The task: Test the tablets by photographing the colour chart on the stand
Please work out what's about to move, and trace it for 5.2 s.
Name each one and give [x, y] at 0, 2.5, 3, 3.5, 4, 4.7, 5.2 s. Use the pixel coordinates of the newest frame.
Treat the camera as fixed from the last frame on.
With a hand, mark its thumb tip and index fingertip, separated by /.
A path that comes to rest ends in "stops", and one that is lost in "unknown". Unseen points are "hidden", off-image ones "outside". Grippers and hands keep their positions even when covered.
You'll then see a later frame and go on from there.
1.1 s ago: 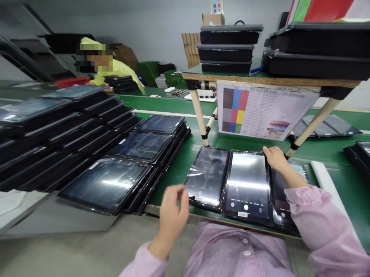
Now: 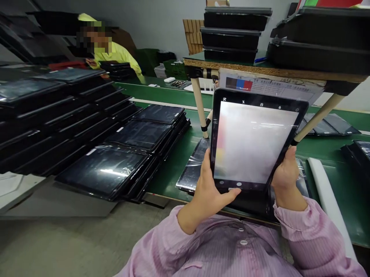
black tablet in plastic film: [254, 142] [244, 176] stops
black tablet in plastic film: [301, 185] [310, 207] [255, 159] [250, 145] [246, 144] [267, 167] [289, 191]
left hand: [239, 188]/[205, 148] [267, 209]/[282, 231] [214, 175]/[217, 161] [236, 187]/[201, 154] [239, 187]/[204, 154] [234, 170]/[229, 158] [281, 186]/[271, 170]
right hand: [292, 143]/[268, 142] [360, 183]/[333, 177] [302, 164]/[291, 140] [284, 149]/[260, 148] [281, 148]/[256, 142] [317, 168]/[310, 138] [320, 175]/[307, 167]

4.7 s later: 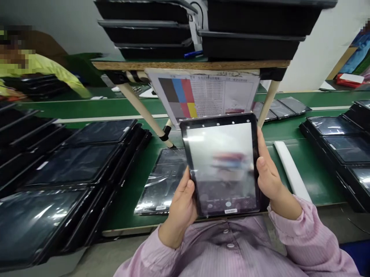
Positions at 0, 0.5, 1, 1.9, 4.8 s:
black tablet in plastic film: [223, 165] [259, 179] stops
left hand: [191, 177]/[190, 164] [246, 178]/[240, 163] [203, 180]/[209, 171] [170, 188]/[178, 180] [260, 158]/[254, 154]
right hand: [259, 157]/[255, 126] [281, 156]/[274, 150] [268, 175]/[256, 166] [231, 181]/[226, 174] [329, 184]/[337, 172]

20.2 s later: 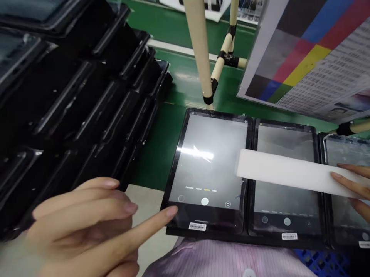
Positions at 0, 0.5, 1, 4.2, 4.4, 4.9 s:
black tablet in plastic film: [211, 171] [211, 171] [211, 171] [207, 171] [208, 184] [289, 210]
white foam strip: hidden hidden [354, 182] hidden hidden outside

